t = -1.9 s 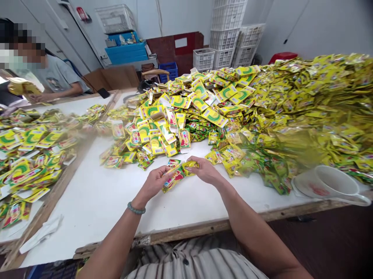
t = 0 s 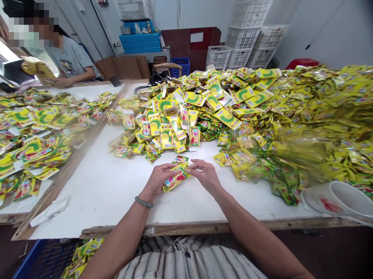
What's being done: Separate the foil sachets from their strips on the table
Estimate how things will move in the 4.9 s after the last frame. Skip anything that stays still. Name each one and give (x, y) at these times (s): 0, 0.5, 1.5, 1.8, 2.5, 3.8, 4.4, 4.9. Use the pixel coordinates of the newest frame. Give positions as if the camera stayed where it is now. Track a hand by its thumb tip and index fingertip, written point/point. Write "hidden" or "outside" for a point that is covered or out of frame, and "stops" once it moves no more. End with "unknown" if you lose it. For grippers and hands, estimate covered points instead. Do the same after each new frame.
green foil sachet: (173, 171) (173, 171) (173, 171) (173, 171) (179, 172) (182, 161) hidden hidden
yellow foil sachet: hidden hidden hidden hidden (204, 161) (186, 166) (222, 147) (225, 147)
right hand: (186, 169)/(187, 170) (186, 175)/(187, 172) (198, 159)/(198, 156) (206, 159)/(210, 158) (211, 159)/(213, 152) (185, 164)/(192, 166) (216, 146)/(215, 146) (223, 145)/(221, 144)

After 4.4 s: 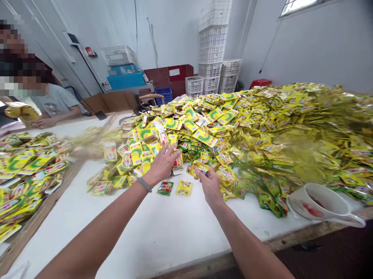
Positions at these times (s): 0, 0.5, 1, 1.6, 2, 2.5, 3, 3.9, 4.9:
yellow foil sachet: (201, 167) (204, 167) (191, 176) (180, 185) hidden hidden hidden hidden hidden
yellow printed pouch: (178, 160) (182, 165) (175, 190) (173, 201) (165, 207) (150, 220) hidden hidden hidden
yellow foil sachet: (185, 188) (185, 188) (185, 188) (185, 188) (185, 188) (185, 188) (185, 188) (175, 188) hidden
green foil sachet: hidden hidden hidden (181, 169) (181, 169) (181, 169) (182, 167) (186, 179) outside
left hand: (173, 165)/(183, 156) (181, 164)/(180, 162) (175, 187)/(174, 187) (176, 195)/(174, 188) (172, 195)/(173, 190) (155, 205)/(155, 205) (142, 185)/(140, 192) (175, 189)/(168, 186) (173, 188)/(169, 183)
right hand: (194, 168)/(195, 168) (201, 166)/(201, 164) (189, 177)/(188, 176) (181, 187)/(180, 186) (170, 200)/(171, 187) (169, 196)/(166, 184) (183, 170)/(185, 166) (181, 179)/(183, 178) outside

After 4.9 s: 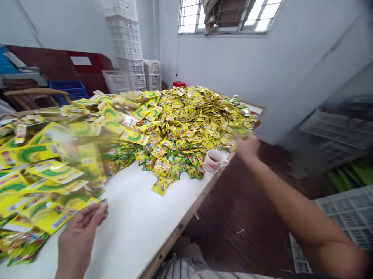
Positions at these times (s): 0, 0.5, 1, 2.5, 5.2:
green foil sachet: (241, 133) (177, 157) (111, 191) hidden hidden
yellow printed pouch: hidden hidden (60, 225) (103, 235) (87, 250)
left hand: (105, 207)/(100, 204) (77, 190)/(74, 177) (52, 217)/(47, 210) (98, 229)/(100, 220) unknown
right hand: (236, 135)/(240, 138) (168, 156)/(171, 152) (106, 195)/(110, 190) unknown

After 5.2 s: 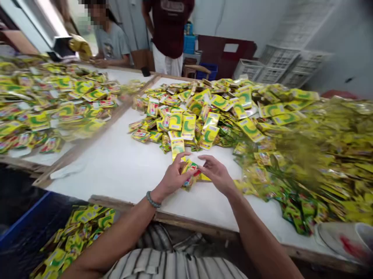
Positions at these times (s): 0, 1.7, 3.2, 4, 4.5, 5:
yellow printed pouch: (204, 177) (189, 167) (185, 177) (187, 181) (185, 176) (187, 180)
green foil sachet: hidden hidden (207, 158) (199, 168) hidden hidden
yellow foil sachet: hidden hidden hidden (241, 186) (201, 158) (199, 165)
right hand: (200, 167)/(197, 160) (184, 178)/(189, 162) (205, 160)/(205, 162) (249, 192)/(238, 184) (199, 159)/(198, 160) (197, 170)/(198, 168)

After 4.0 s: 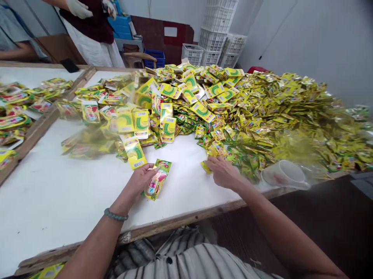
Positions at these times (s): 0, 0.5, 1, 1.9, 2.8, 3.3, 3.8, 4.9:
yellow foil sachet: (207, 166) (163, 155) (164, 162) hidden hidden hidden hidden hidden
yellow foil sachet: hidden hidden hidden hidden hidden hidden (146, 165) (154, 161)
cluster of yellow sachets: hidden hidden hidden hidden hidden (198, 151) (181, 185) (181, 185)
left hand: (164, 168)/(159, 168) (158, 169)/(156, 165) (162, 168)/(163, 166) (157, 164)/(158, 160) (164, 173)/(161, 171) unknown
right hand: (213, 169)/(204, 165) (161, 157)/(161, 157) (164, 167)/(165, 165) (156, 169)/(158, 166) (155, 169)/(153, 171) (192, 156)/(192, 147) (204, 146)/(200, 139) (174, 155)/(174, 151)

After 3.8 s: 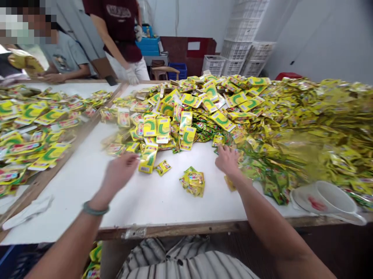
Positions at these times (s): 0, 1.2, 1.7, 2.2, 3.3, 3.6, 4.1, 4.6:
yellow printed pouch: (148, 158) (148, 158) (148, 158) (148, 158) (142, 154) (150, 154) (175, 176) (173, 173)
yellow foil sachet: (163, 167) (171, 165) (167, 166) (169, 168) hidden hidden hidden hidden
green foil sachet: hidden (187, 169) (186, 170) (181, 168) (182, 164) (188, 158) (187, 164) (181, 159)
left hand: (137, 161)/(138, 158) (175, 160)/(173, 160) (174, 167)/(167, 162) (177, 174)/(171, 166) (168, 159)/(153, 145) (153, 161)/(150, 155) (180, 173)/(180, 170) (180, 169)/(178, 163)
right hand: (220, 155)/(217, 147) (190, 161)/(190, 157) (189, 159)/(189, 156) (179, 167)/(183, 168) (180, 163)/(181, 165) (186, 157)/(186, 158) (184, 166)/(184, 165) (183, 161)/(182, 158)

